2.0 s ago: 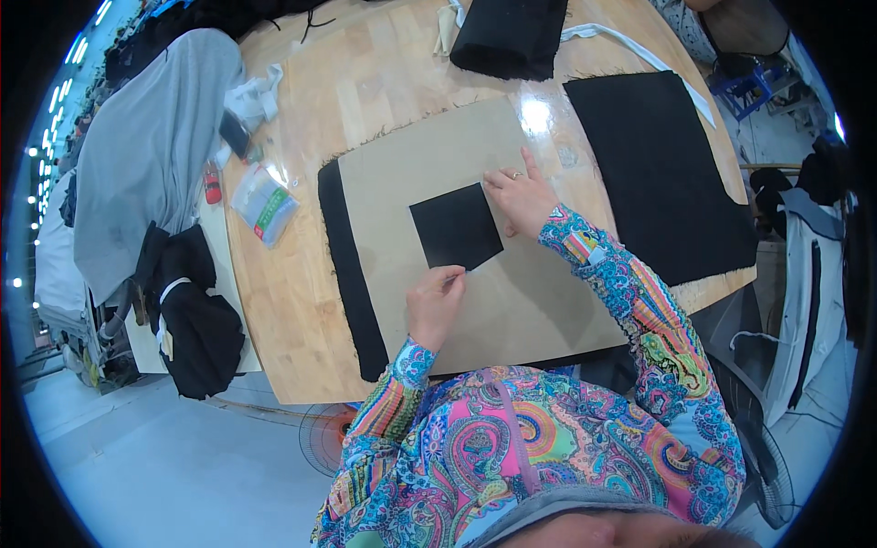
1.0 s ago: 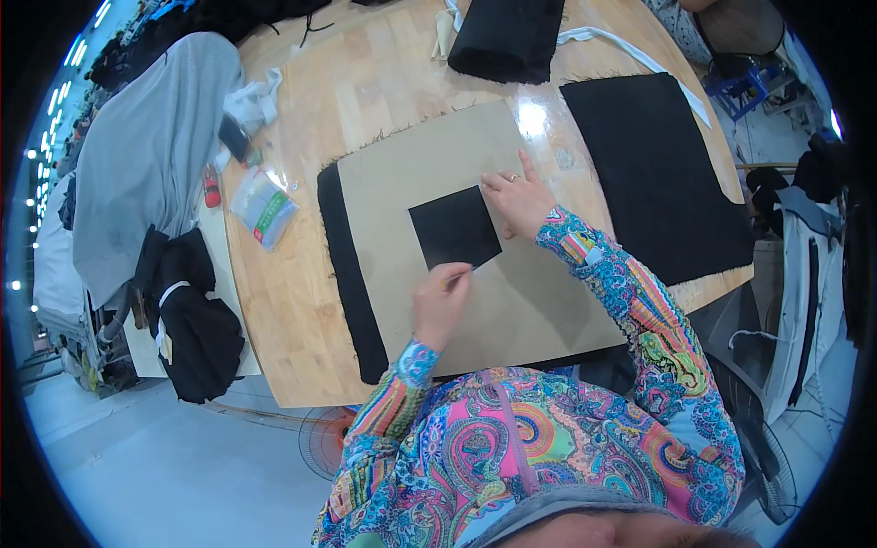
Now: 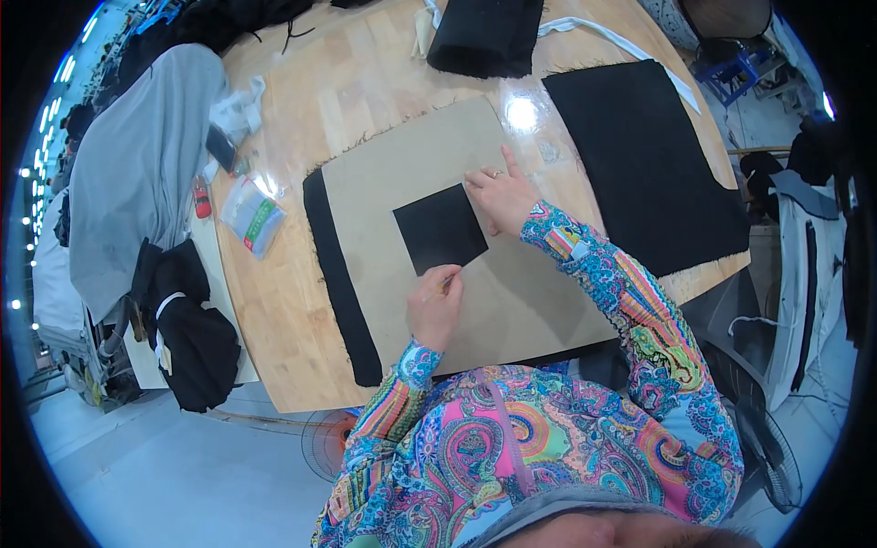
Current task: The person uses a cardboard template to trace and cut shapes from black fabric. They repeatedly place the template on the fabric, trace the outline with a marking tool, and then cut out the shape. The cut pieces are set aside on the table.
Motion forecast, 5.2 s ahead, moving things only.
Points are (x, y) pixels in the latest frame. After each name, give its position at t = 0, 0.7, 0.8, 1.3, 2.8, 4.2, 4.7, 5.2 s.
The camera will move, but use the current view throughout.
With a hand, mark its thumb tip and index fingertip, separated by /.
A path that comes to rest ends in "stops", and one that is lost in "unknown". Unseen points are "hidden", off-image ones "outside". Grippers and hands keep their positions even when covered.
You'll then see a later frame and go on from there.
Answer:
cardboard template with pocket cutout: (470, 274) (470, 274) (470, 274) (470, 274) (454, 259) (230, 331) stops
thin marking pencil: (447, 282) (437, 270) (437, 233) (440, 198) (345, 309) (381, 317) (369, 317) (185, 298)
black fabric panel: (441, 233) (441, 233) (441, 233) (441, 233) (441, 233) (435, 247) (427, 286) (605, 368)
left hand: (456, 275)/(456, 270) (446, 260)/(446, 254) (444, 227)/(443, 221) (454, 189)/(451, 185) (358, 282)/(347, 285) (409, 320)/(393, 316) (405, 302)/(379, 312) (265, 238)/(214, 272)
right hand: (502, 230)/(472, 184) (504, 230)/(473, 183) (503, 230)/(472, 184) (500, 227)/(471, 186) (500, 223)/(474, 179) (595, 291)/(612, 277) (501, 320)/(505, 281) (784, 227)/(787, 217)

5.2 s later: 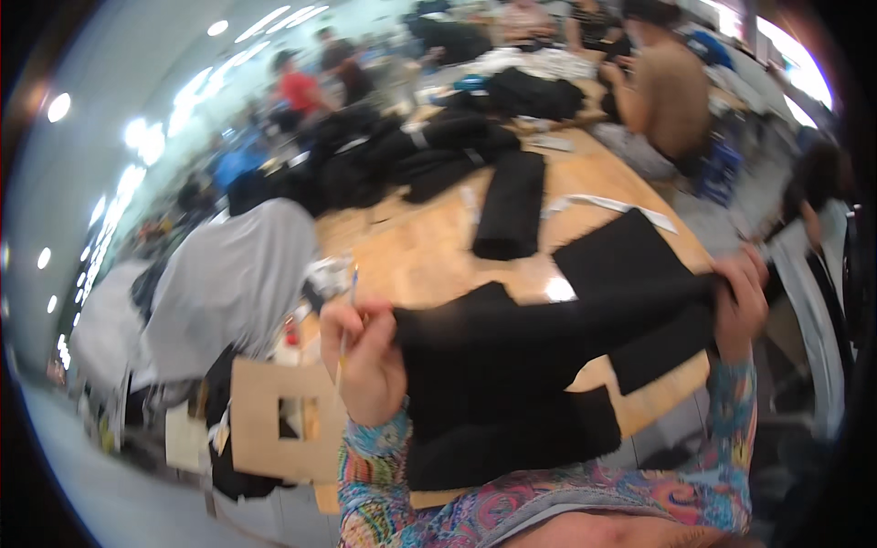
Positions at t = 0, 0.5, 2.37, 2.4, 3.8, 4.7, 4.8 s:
cardboard template with pocket cutout: (299, 422) (299, 422) (333, 405) (333, 404) (281, 397) (339, 381) (324, 385)
thin marking pencil: (347, 329) hidden hidden hidden (275, 485) stops
black fabric panel: (528, 349) (632, 158) (651, 290) stops
left hand: (394, 314)/(366, 322) (539, 145)/(528, 144) (301, 460)/(298, 476) (300, 461)/(297, 476) (261, 472)/(258, 473) (261, 460)/(258, 456) (262, 463)/(260, 460)
right hand: (718, 274)/(716, 265) (732, 110)/(726, 106) (520, 418)/(522, 385) (516, 423)/(518, 388) (515, 423)/(516, 393) (556, 330)/(555, 319) (551, 329)/(551, 319)

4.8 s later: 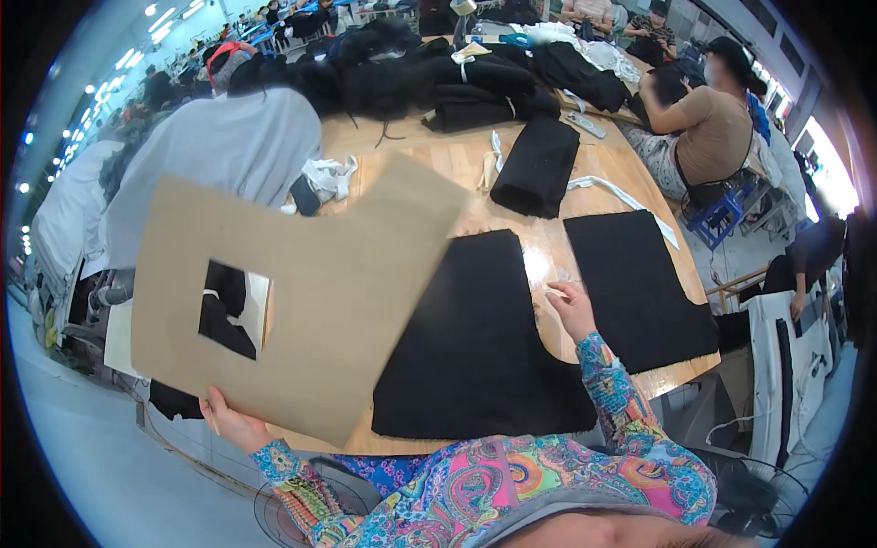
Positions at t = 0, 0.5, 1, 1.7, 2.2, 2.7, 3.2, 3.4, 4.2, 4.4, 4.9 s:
thin marking pencil: (214, 415) (242, 399) (532, 385) (543, 397) (566, 394) (376, 398) (397, 403) (398, 407) (393, 406) (396, 411) (264, 400)
left hand: (208, 391)/(205, 387) (243, 390)/(237, 394) (536, 401)/(533, 391) (548, 403)/(548, 403) (570, 408)/(569, 405) (380, 381)/(372, 383) (407, 400)/(395, 395) (407, 401)/(396, 398) (403, 399)/(394, 397) (405, 406)/(395, 403) (272, 383)/(265, 393)
right hand: (546, 295)/(547, 285) (506, 247)/(510, 237) (499, 244)/(503, 238) (501, 241)/(506, 237) (520, 239)/(525, 235) (511, 313)/(510, 294) (429, 286)/(427, 266) (431, 282)/(432, 262) (599, 396)/(598, 385) (540, 387)/(537, 374) (422, 349)/(421, 316)

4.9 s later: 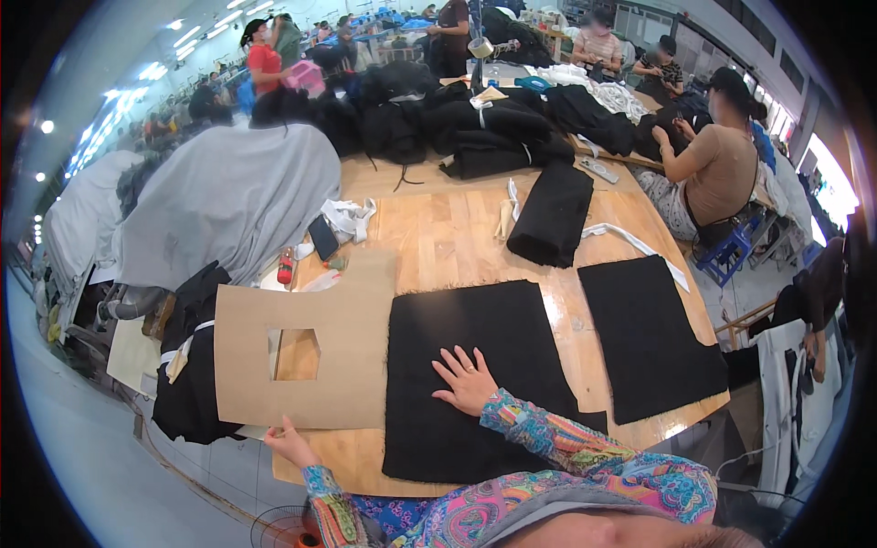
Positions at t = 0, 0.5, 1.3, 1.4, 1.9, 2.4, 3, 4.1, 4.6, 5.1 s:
cardboard template with pocket cutout: (318, 351) (316, 351) (355, 278) (419, 312) (508, 392) (494, 393) (489, 393) (477, 402) stops
thin marking pencil: (274, 433) (274, 415) (350, 389) (361, 385) (412, 364) (409, 349) (411, 354) (418, 456) stops
left hand: (285, 417)/(276, 426) (262, 404)/(263, 414) (282, 385)/(280, 390) (332, 376)/(325, 380) (433, 374)/(421, 370) (431, 358)/(419, 351) (432, 359)/(419, 355) (426, 452)/(416, 454) stops
right hand: (438, 395)/(438, 362) (437, 397)/(437, 364) (574, 296)/(559, 287) (591, 289)/(569, 286) (565, 337)/(559, 325) (443, 336)/(438, 307) (434, 336)/(432, 306) (434, 337)/(432, 306) unknown

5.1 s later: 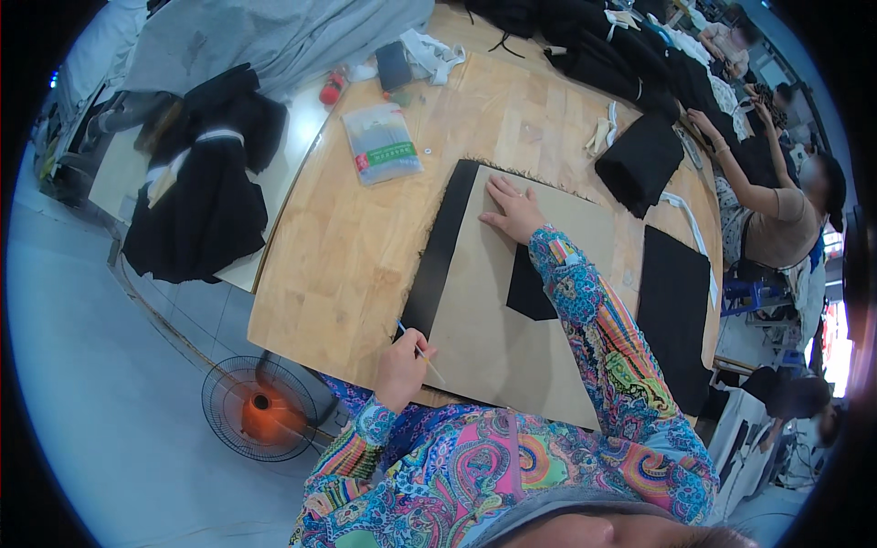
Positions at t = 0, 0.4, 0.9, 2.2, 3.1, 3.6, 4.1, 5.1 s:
cardboard template with pocket cutout: (514, 312) (508, 313) (518, 302) (600, 319) stops
thin marking pencil: (422, 352) (418, 356) (413, 354) (460, 299) (456, 281) (461, 288) (466, 286) (470, 293)
left hand: (432, 349)/(421, 348) (428, 352)/(419, 351) (424, 348)/(414, 347) (475, 290)/(464, 280) (470, 283)/(459, 272) (470, 293)/(460, 284) (477, 292)/(464, 284) (478, 293)/(467, 285)
right hand: (481, 220)/(489, 184) (478, 242)/(488, 184) (471, 243)/(481, 184) (614, 319)/(646, 267) (711, 515)/(715, 515) (706, 492)/(713, 494) (703, 482)/(702, 482) (712, 488)/(706, 492)

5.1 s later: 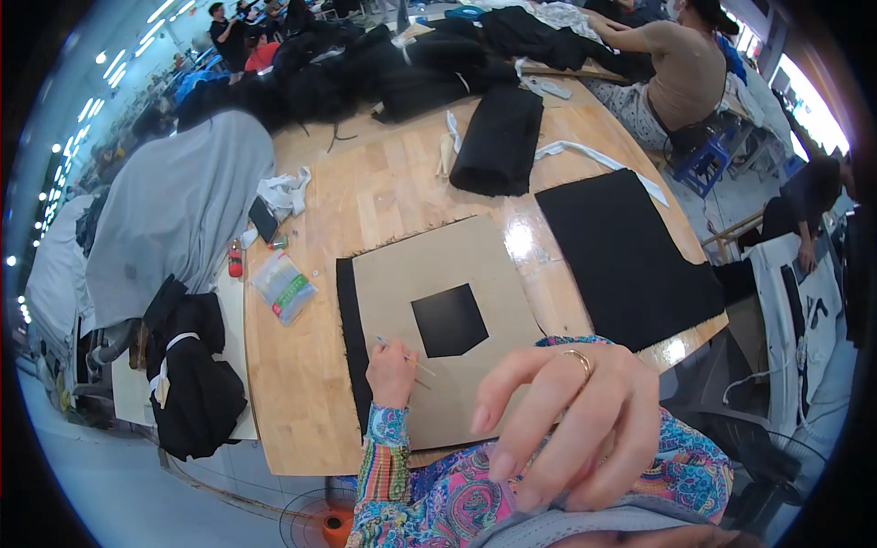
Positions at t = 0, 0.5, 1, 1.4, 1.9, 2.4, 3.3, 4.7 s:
thin marking pencil: (407, 360) (408, 359) (400, 363) (407, 357) (398, 316) (446, 286) (389, 305) (386, 313)
left hand: (414, 357)/(401, 356) (416, 356)/(403, 355) (413, 356)/(400, 357) (416, 353)/(402, 352) (409, 311)/(411, 310) (459, 284)/(456, 283) (414, 298)/(413, 297) (401, 306)/(400, 305)
right hand: (563, 496)/(569, 500) (558, 484)/(530, 482) (525, 479)/(496, 452) (487, 307)/(476, 282) (493, 311)/(477, 283) stops

